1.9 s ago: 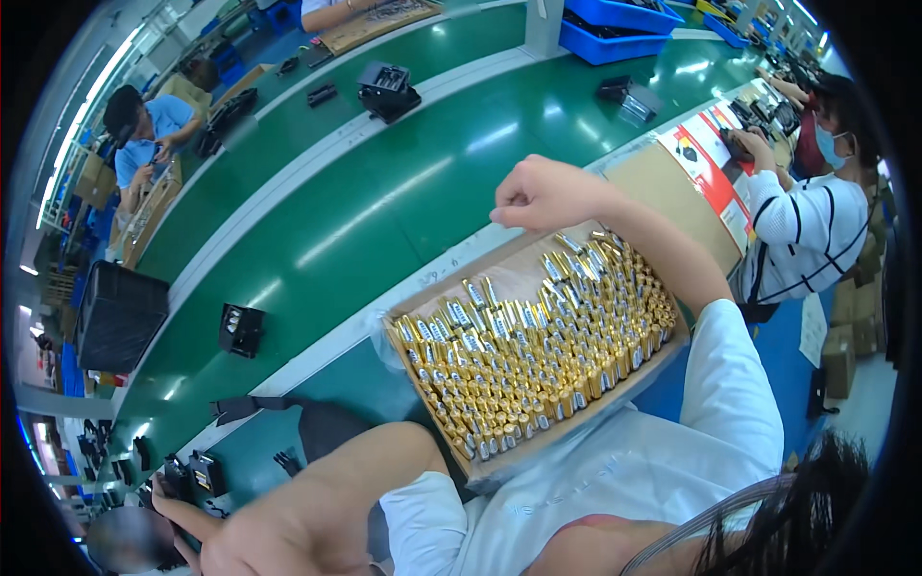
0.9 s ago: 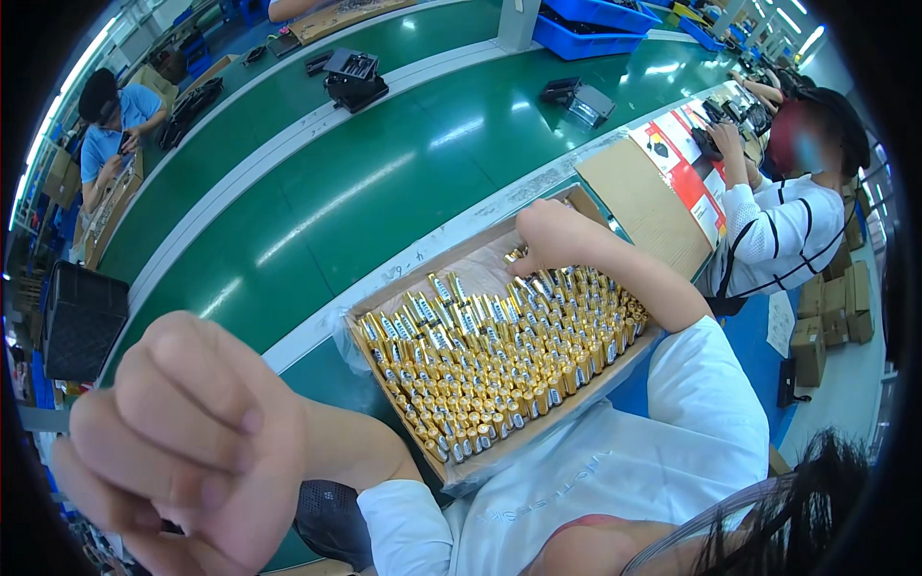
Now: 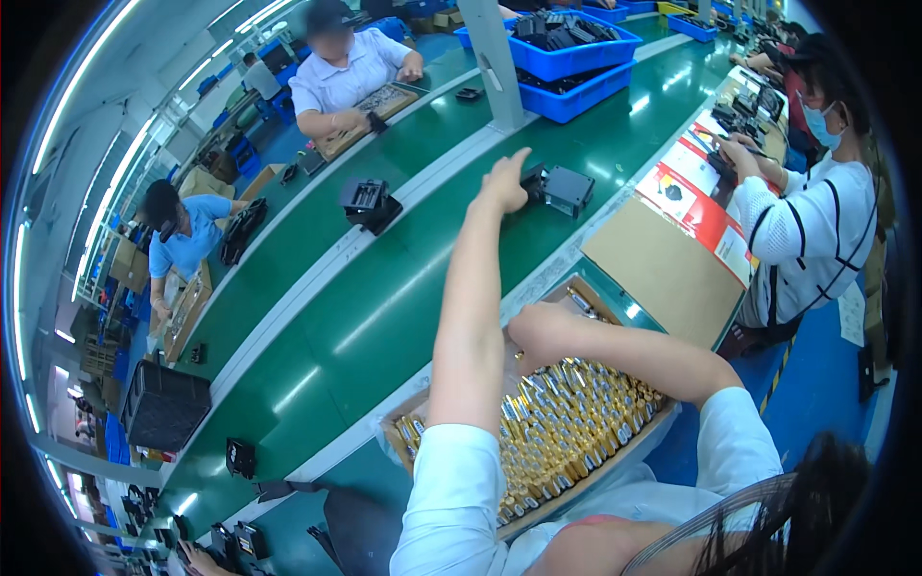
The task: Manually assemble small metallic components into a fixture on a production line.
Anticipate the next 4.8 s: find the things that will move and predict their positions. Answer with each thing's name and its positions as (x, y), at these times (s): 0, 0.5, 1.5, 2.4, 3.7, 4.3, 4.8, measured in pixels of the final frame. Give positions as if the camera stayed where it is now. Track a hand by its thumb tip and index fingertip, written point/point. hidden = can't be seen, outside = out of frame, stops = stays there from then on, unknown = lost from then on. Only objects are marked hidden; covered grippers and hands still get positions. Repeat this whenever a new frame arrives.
black plastic battery housing: (560, 189) (470, 219) (372, 347) (368, 331) (354, 343) (289, 417) (289, 417)
bunch of gold batteries: (519, 353) (520, 356) (373, 330) (353, 355) (374, 327) hidden hidden
left hand: (515, 186)/(522, 153) (470, 216)/(465, 204) (394, 260)/(400, 255) (388, 257)/(380, 257) (425, 289)/(393, 261) (378, 292)/(355, 283) (391, 289)/(381, 272)
right hand: (527, 370)/(535, 348) (536, 360)/(547, 334) (413, 269)/(432, 270) (413, 293)/(408, 282) (419, 266)/(440, 286) (443, 344)/(445, 348) (488, 383)/(488, 382)

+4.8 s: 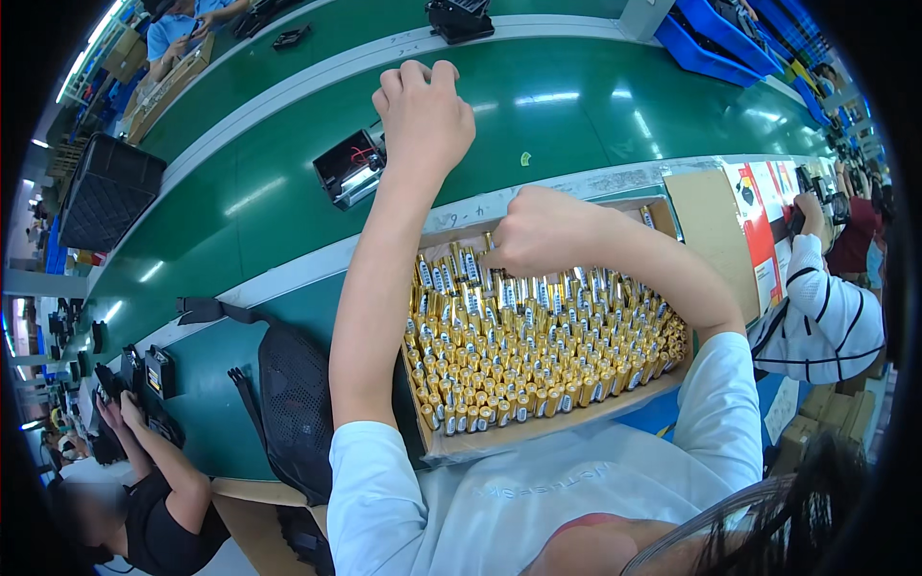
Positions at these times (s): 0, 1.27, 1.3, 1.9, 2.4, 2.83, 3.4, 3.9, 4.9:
bunch of gold batteries: (491, 242) (502, 149) (496, 139) (505, 122) (508, 135) (508, 135) (506, 126) (503, 121) (511, 127)
left hand: (449, 102)/(448, 78) (471, 121)/(475, 109) (471, 122)/(476, 109) (485, 154)/(507, 103) (503, 161)/(520, 113) (506, 160)/(521, 116) (514, 154)/(525, 97) outside (146, 467)/(178, 512)
right hand: (515, 257)/(516, 255) (502, 178)/(503, 173) (499, 170)/(501, 167) (493, 138)/(500, 150) (499, 135)/(501, 148) (498, 131)/(498, 148) (494, 126)/(497, 141) (491, 120)/(498, 137) (498, 124)/(503, 139)

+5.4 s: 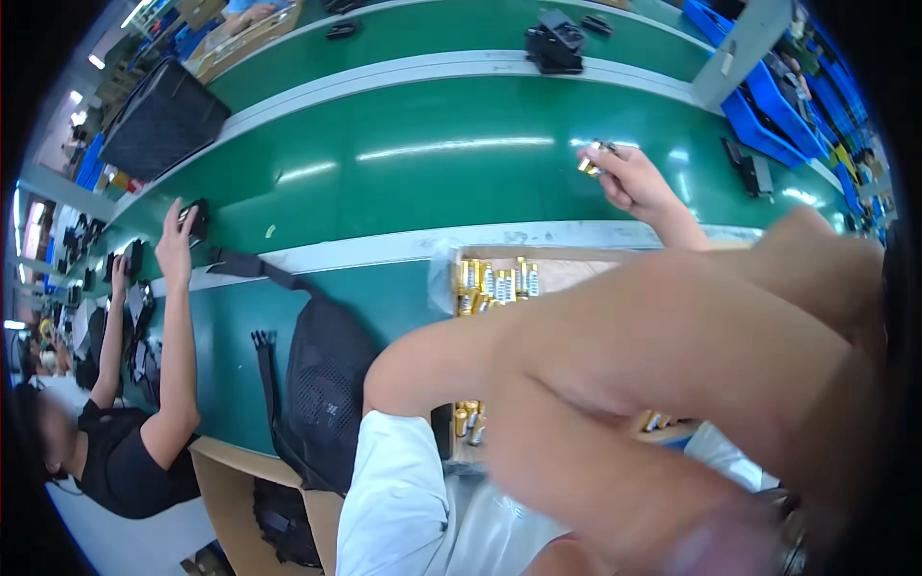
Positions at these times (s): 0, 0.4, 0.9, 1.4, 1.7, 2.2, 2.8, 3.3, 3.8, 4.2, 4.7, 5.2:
black plastic battery housing: (752, 171) (752, 171) (752, 171) (752, 171) (752, 171) (752, 171) (752, 171) (752, 171) (752, 171) (639, 154) (671, 143) (634, 155)
bunch of gold batteries: (595, 157) (606, 152) (590, 165) (591, 146) (592, 151) (594, 166) (566, 113) (590, 166) (572, 168) (550, 198) (546, 201) (551, 193)
left hand: (722, 303)/(743, 401) (833, 323)/(797, 412) (695, 311)/(710, 296) (586, 180)/(599, 131) (582, 185)/(608, 135) (584, 191)/(613, 147) (587, 137)/(578, 121) (594, 143)/(592, 155) (585, 104)/(570, 79) (572, 132)/(563, 109) (570, 92)/(575, 64) (571, 153)/(580, 132)
right hand: (596, 145)/(587, 155) (603, 145)/(593, 156) (579, 154)/(576, 173) (581, 147)/(581, 170) (585, 144)/(580, 166) (586, 161)/(575, 178) (591, 140)/(591, 115) (566, 166)/(566, 133) (557, 174)/(572, 185) (549, 211)/(558, 210) (548, 213)/(556, 208) (549, 204)/(549, 198)

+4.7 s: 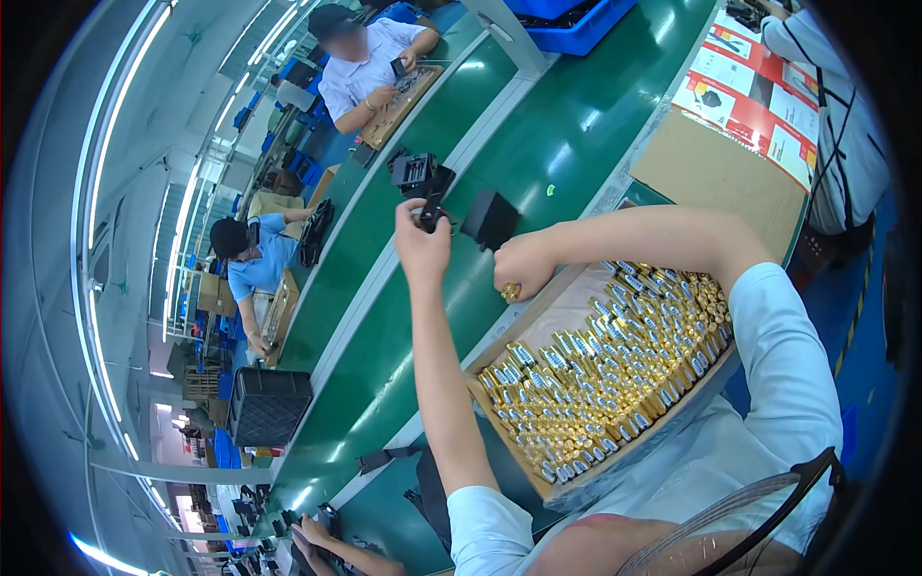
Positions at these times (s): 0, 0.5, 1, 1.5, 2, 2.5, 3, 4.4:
black plastic battery housing: (478, 219) (442, 260) (434, 294) (422, 320) (435, 284) (389, 332) (394, 332) (417, 296)
bunch of gold batteries: (510, 291) (508, 284) (508, 284) (503, 273) (489, 223) (477, 213) (467, 215) (491, 243)
left hand: (446, 223)/(429, 204) (482, 258)/(476, 237) (447, 282)/(445, 267) (423, 310)/(417, 305) (429, 256)/(433, 254) (450, 234)/(465, 224) (450, 232)/(464, 223) (470, 246)/(453, 238)
right hand: (517, 298)/(522, 287) (512, 292)/(511, 287) (509, 292)/(506, 288) (501, 291)/(518, 286) (477, 243)/(489, 242) (460, 232)/(462, 223) (453, 229)/(463, 226) (466, 231)/(450, 208)

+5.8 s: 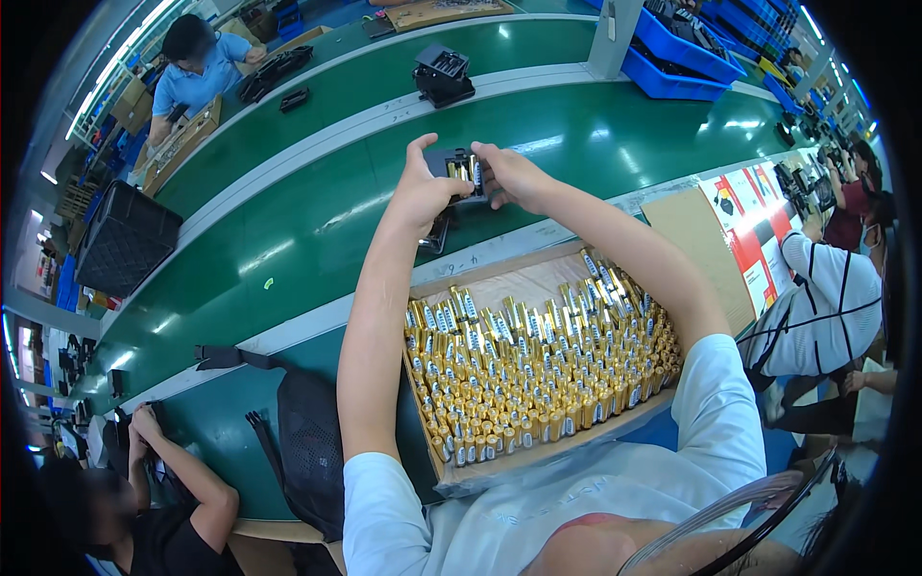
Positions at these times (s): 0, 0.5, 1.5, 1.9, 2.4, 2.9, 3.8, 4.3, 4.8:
black plastic battery housing: (455, 176) (447, 173) (222, 286) stops
bunch of gold batteries: (462, 173) (456, 175) (310, 238) (248, 272) stops
bunch of gold batteries: hidden hidden hidden hidden (470, 308) (468, 182) (481, 180) (485, 180) (477, 179)
left hand: (467, 188)/(437, 139) (457, 184)/(434, 145) (426, 154)/(425, 132) (425, 159)/(424, 140) (423, 163)/(423, 146) (437, 177)/(449, 149) (481, 195)/(477, 157) (479, 196)/(477, 156) (475, 190)/(470, 151)
right hand: (473, 148)/(464, 171) (465, 163)/(464, 189) (467, 298)/(461, 302) (465, 298)/(453, 299) (466, 291)/(454, 289) (462, 186)/(461, 200) (471, 180)/(467, 185) (474, 172)/(461, 178) (472, 169)/(456, 178)

